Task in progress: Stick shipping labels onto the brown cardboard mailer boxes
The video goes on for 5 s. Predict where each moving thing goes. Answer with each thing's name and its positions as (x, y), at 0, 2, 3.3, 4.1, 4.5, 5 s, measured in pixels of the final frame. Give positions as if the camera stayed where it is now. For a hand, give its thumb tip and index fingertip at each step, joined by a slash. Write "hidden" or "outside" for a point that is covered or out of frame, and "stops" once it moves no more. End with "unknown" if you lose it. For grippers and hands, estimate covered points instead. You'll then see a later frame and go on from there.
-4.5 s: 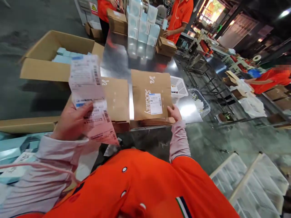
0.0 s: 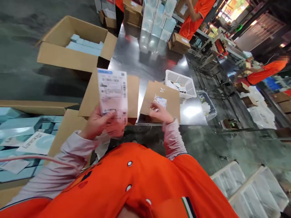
strip of shipping labels: (113, 100) (107, 97) (110, 124) (114, 120) (109, 137) (93, 118)
flat brown mailer box: (111, 96) hidden (162, 104) stops
left hand: (118, 112)/(114, 104) (115, 98)/(111, 96) (109, 114)/(109, 119) (117, 125)/(117, 123) (104, 144)/(106, 143) (90, 88)/(93, 94)

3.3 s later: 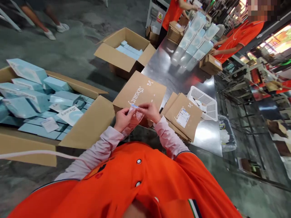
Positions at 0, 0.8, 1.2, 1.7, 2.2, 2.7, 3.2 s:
strip of shipping labels: (132, 119) (135, 116) (128, 130) (121, 109) (146, 108) (138, 123) (135, 115)
flat brown mailer box: (140, 94) (140, 94) (140, 94) (145, 97) (184, 118) stops
left hand: (135, 110)/(133, 114) (138, 122)/(137, 121) (123, 135)/(123, 135) (129, 85)/(129, 90) (146, 113)/(149, 107) (143, 115)/(140, 115) (140, 120)/(137, 119)
right hand: (135, 109)/(136, 108) (144, 95)/(146, 94) (136, 98)/(139, 89) (148, 112)/(151, 110) (167, 122)/(165, 117) (143, 114)/(143, 111) (142, 95)/(144, 94)

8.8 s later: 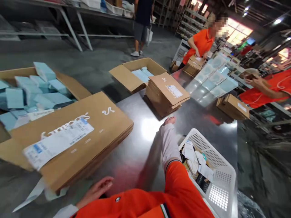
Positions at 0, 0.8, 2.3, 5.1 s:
strip of shipping labels: (57, 144) (67, 147) (53, 146) (72, 151)
flat brown mailer box: (75, 136) (75, 136) (128, 199) hidden
flat brown mailer box: hidden hidden (47, 160) (101, 207)
left hand: (113, 184)/(115, 180) (35, 161)/(44, 156) outside/(42, 141) (21, 175)/(51, 161)
right hand: (171, 111)/(169, 110) (140, 153)/(145, 146) outside (94, 200)/(116, 186)

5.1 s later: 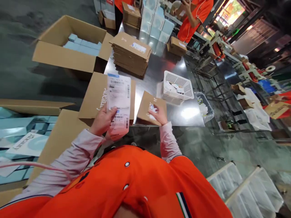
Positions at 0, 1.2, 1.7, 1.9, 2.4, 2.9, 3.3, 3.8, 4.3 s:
strip of shipping labels: (118, 106) (102, 133) (99, 95) (98, 85) (123, 120) (113, 125) (107, 129) (108, 113) (109, 93)
flat brown mailer box: (105, 97) (105, 97) (133, 89) (139, 88) (155, 110) (155, 110) (155, 110) (155, 110) hidden
flat brown mailer box: hidden hidden hidden hidden (107, 99) (107, 99) (107, 99) (107, 99) (145, 93)
left hand: (120, 107)/(119, 106) (100, 138)/(103, 135) unknown
right hand: (148, 112)/(151, 106) (104, 107)/(104, 97) unknown

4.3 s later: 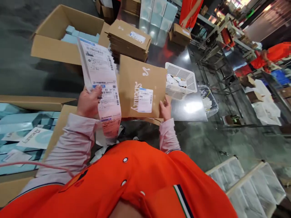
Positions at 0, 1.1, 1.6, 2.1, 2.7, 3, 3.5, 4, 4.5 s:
strip of shipping labels: (102, 88) (110, 118) (90, 128) (93, 94) (120, 119) (114, 122) (109, 120) (95, 109) (111, 103)
flat brown mailer box: (142, 88) (164, 104) (164, 104) (164, 104) hidden hidden hidden hidden hidden
flat brown mailer box: hidden (103, 94) (103, 94) (119, 91) (160, 104) stops
flat brown mailer box: hidden hidden hidden hidden (106, 95) (106, 95) (106, 95) (111, 94) (152, 93)
left hand: (101, 85)/(102, 86) (115, 116)/(114, 116) (92, 130)/(97, 131) (94, 90)/(94, 92) (121, 114)/(120, 111) (111, 112)/(109, 119) (111, 133)/(113, 132) (89, 97)/(89, 99) (115, 96)/(113, 93)
right hand: (158, 100)/(163, 95) (107, 100)/(109, 100) (102, 111)/(100, 99) (133, 102)/(138, 97) (119, 116)/(120, 113) (113, 113)/(113, 112) (107, 91)/(111, 81) (121, 111)/(118, 108) (163, 104)/(168, 101)

